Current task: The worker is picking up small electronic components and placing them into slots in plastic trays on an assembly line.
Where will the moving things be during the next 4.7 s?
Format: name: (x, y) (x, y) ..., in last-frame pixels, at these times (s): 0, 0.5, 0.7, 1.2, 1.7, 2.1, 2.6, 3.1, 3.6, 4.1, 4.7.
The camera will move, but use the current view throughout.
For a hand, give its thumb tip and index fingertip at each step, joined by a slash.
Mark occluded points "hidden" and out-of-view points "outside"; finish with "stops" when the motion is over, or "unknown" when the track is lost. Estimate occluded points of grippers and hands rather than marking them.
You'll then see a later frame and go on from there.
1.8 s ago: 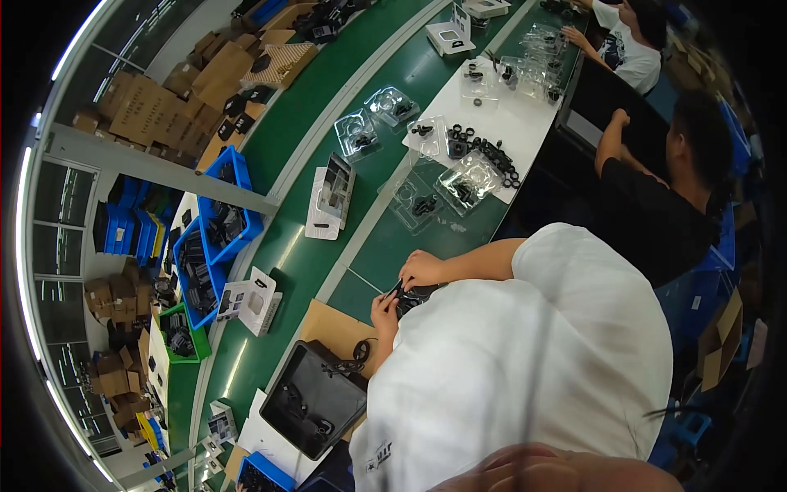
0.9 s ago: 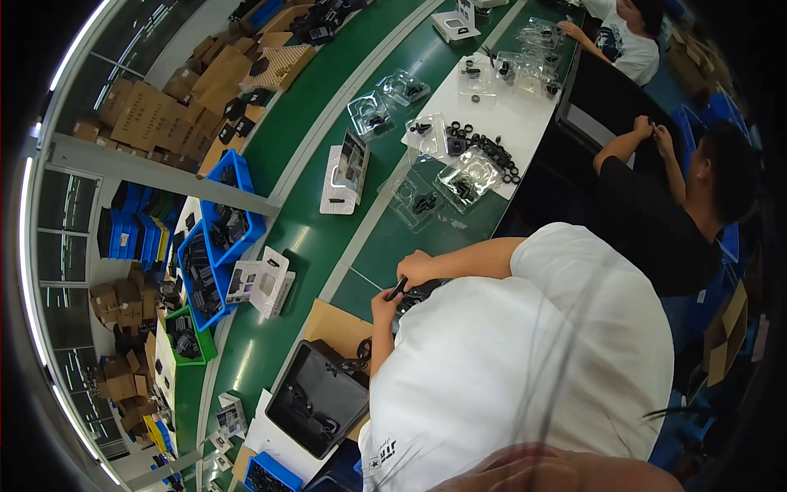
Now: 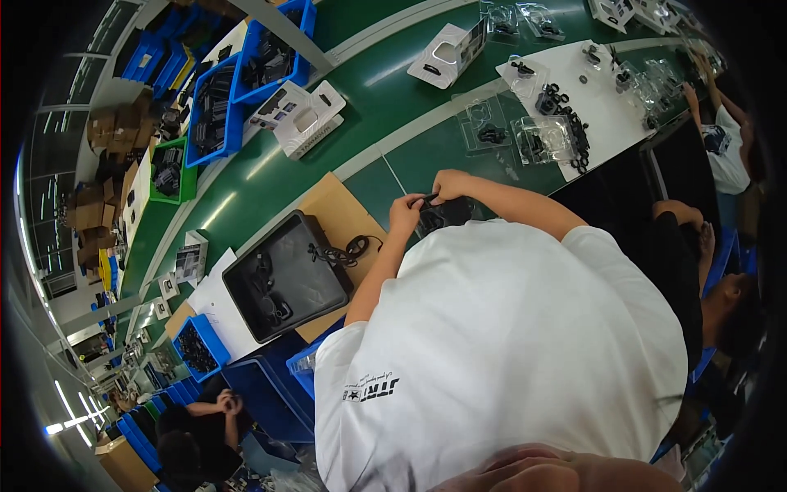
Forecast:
clear plastic blister tray: (445, 214) (445, 214) (445, 214) (421, 154) (411, 53) (446, 39) stops
black device with coiled cable: (430, 200) (427, 199) (425, 199) (418, 141) (415, 50) (447, 37) stops
clear plastic blister tray: (499, 21) (499, 21) (499, 21) (499, 21) (499, 21) outside (575, 10) (513, 61) (397, 178) (443, 216) (443, 216)
black device with coiled cable: hidden hidden hidden hidden hidden hidden hidden (239, 268) (253, 276) (250, 278) (354, 217)
left hand: (420, 202)/(421, 197) (420, 202)/(422, 195) (419, 206)/(421, 199) (391, 137)/(391, 126) (375, 131)/(378, 126) (349, 138)/(351, 136) (371, 142)/(374, 141) (272, 251)/(272, 244) (260, 286)/(251, 283) (252, 279)/(245, 279) (324, 222)/(318, 210)
right hand: (435, 202)/(439, 196) (437, 204)/(438, 194) (435, 205)/(434, 194) (431, 137)/(429, 135) (431, 54)/(436, 54) outside (566, 24)/(562, 25) outside (369, 205)/(378, 197) (395, 184)/(385, 171) (410, 183)/(400, 169)

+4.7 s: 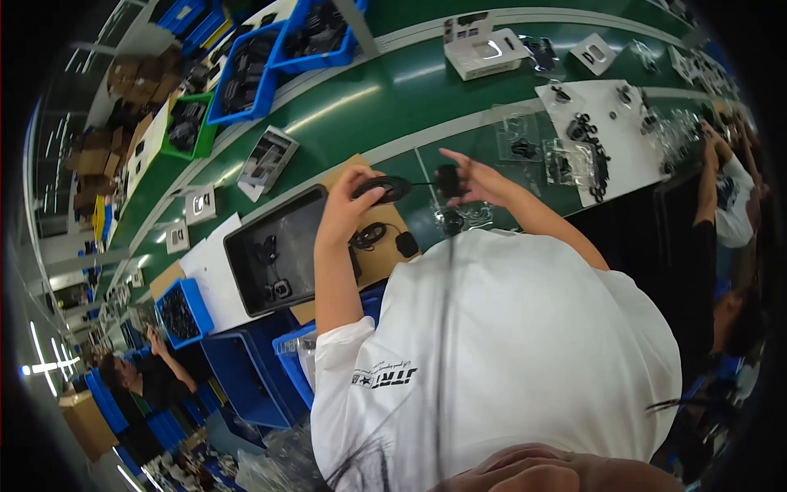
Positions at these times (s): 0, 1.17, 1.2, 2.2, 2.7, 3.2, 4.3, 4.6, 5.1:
black device with coiled cable: (412, 186) (477, 194) (478, 194) (476, 197) (473, 197) (471, 201) (467, 198) stops
left hand: (373, 188)/(369, 175) (464, 200)/(463, 184) (464, 198)/(464, 182) (467, 192)/(469, 184) (462, 192)/(464, 178) (460, 193)/(460, 175) (454, 206)/(453, 198) stops
right hand: (458, 170)/(447, 156) (490, 195)/(485, 183) (490, 193)/(485, 179) (477, 188)/(472, 177) (482, 204)/(475, 188) (476, 205)/(468, 191) (475, 201)/(472, 194) stops

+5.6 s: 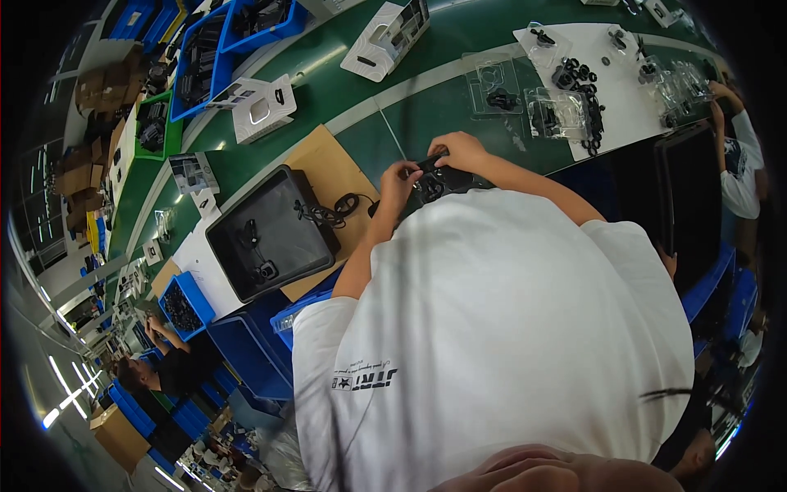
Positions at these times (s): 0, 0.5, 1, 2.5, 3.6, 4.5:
clear plastic blister tray: (437, 183) (437, 183) (427, 180) (416, 5) stops
black device with coiled cable: (432, 165) (422, 162) (429, 172) (416, 3) stops
clear plastic blister tray: (494, 89) (494, 89) (494, 89) (493, 101) (442, 152) (442, 152)
black device with coiled cable: (258, 252) (258, 252) (258, 252) (258, 252) (246, 264) (323, 185)
left hand: (418, 176)/(417, 172) (416, 172)/(414, 160) (402, 166)/(405, 159) (371, 155)/(378, 150) (252, 245)/(241, 241) (275, 208)/(267, 184)
right hand: (438, 164)/(435, 162) (434, 161)/(432, 157) (453, 173)/(431, 148) (497, 111)/(456, 71) (457, 150)/(443, 125) (361, 198)/(322, 148)

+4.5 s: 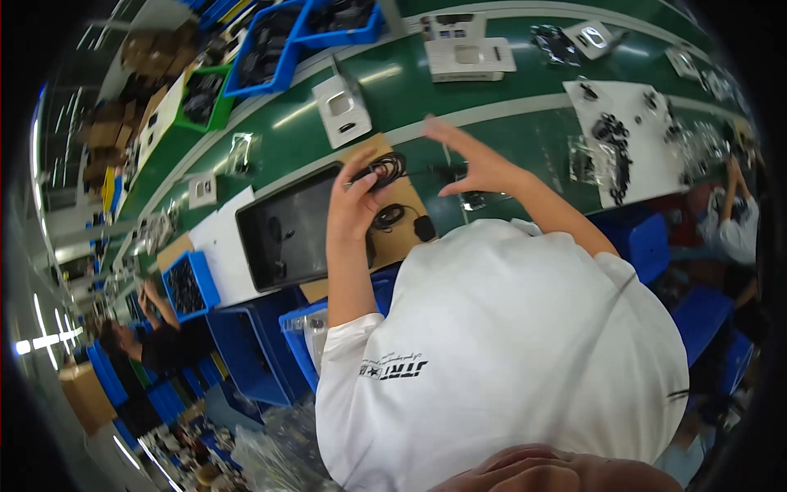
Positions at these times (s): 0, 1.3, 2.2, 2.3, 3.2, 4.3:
black device with coiled cable: (412, 171) (503, 188) (514, 208) (511, 201) (504, 178) (499, 164)
left hand: (369, 177)/(365, 154) (489, 187)/(496, 170) (500, 217)/(504, 212) (492, 215)/(497, 204) (494, 168)/(496, 148) (501, 165)/(500, 138)
right hand: (446, 190)/(425, 136) (524, 210)/(512, 199) (534, 218)/(530, 208) (532, 213)/(529, 203) (514, 203)/(511, 173) (508, 169)/(505, 161)

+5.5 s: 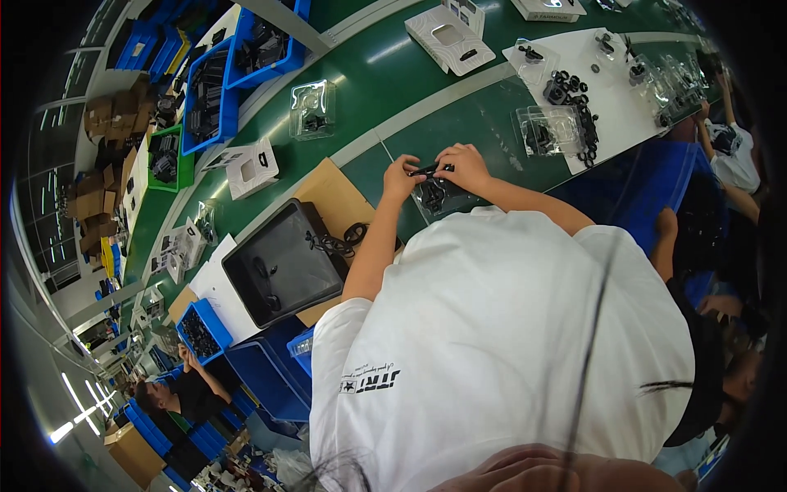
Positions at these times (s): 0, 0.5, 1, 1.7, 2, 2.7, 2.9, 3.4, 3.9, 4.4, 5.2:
clear plastic blister tray: (440, 196) (440, 196) (440, 196) (428, 181) (433, 174) (436, 72) (442, 33) (431, 33) (451, 31) stops
black device with coiled cable: (430, 172) (434, 189) (433, 189) (428, 168) (433, 163) (450, 77) (455, 37) (436, 31) (455, 25) stops
clear plastic blister tray: (312, 108) (312, 108) (312, 108) (312, 108) (312, 108) (370, 51) (375, 56) (422, 163) (428, 176) stops
black device with coiled cable: (327, 244) (327, 244) (327, 244) (327, 244) (327, 244) (327, 244) (327, 244) (327, 244) (327, 244) (302, 255) (414, 179)
left hand: (422, 174)/(419, 167) (425, 196)/(424, 189) (431, 195)/(426, 191) (415, 172)/(410, 168) (411, 165)/(409, 160) (401, 94)/(384, 75) (411, 84)/(388, 67) (413, 199)/(403, 175) (276, 240)/(275, 247) (291, 256)/(287, 249) (345, 210)/(363, 202)
right hand: (440, 174)/(442, 168) (441, 191)/(444, 184) (440, 190)/(440, 179) (444, 178)/(438, 155) (458, 199)/(442, 172) (459, 110)/(453, 69) (455, 65)/(461, 30) (431, 49)/(444, 26) (447, 117)/(436, 93) (417, 193)/(401, 175) (407, 154)/(395, 167)

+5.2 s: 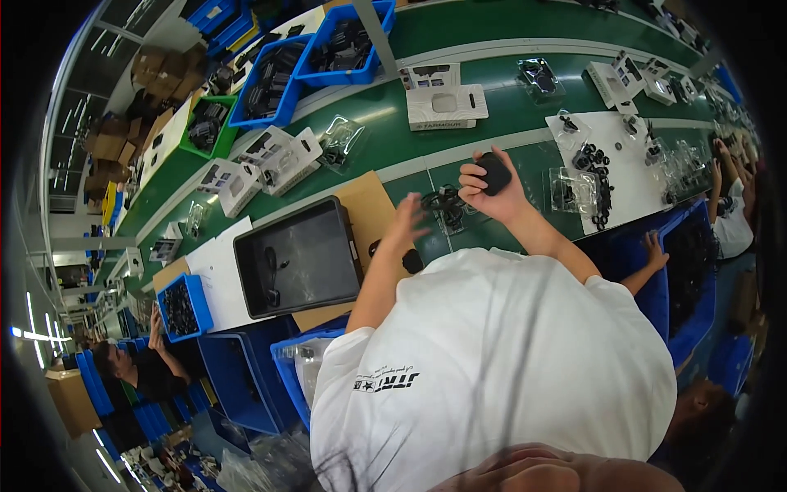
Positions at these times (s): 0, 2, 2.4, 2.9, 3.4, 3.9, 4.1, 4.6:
black device with coiled cable: (487, 176) (548, 221) (532, 219) (513, 239) (529, 237) (526, 231) (531, 227) (658, 209)
left hand: (409, 195)/(421, 197) (443, 194)/(446, 195) (486, 222)/(491, 231) (473, 196)/(475, 207) (469, 189)/(471, 198) (497, 199)/(491, 205) (500, 194)/(494, 199) (484, 195)/(483, 192)
right hand: (491, 152)/(483, 157) (545, 207)/(524, 203) (539, 207)/(519, 197) (514, 225)/(501, 222) (524, 225)/(516, 224) (523, 232)/(521, 230) (529, 232)/(527, 231) (671, 205)/(670, 203)

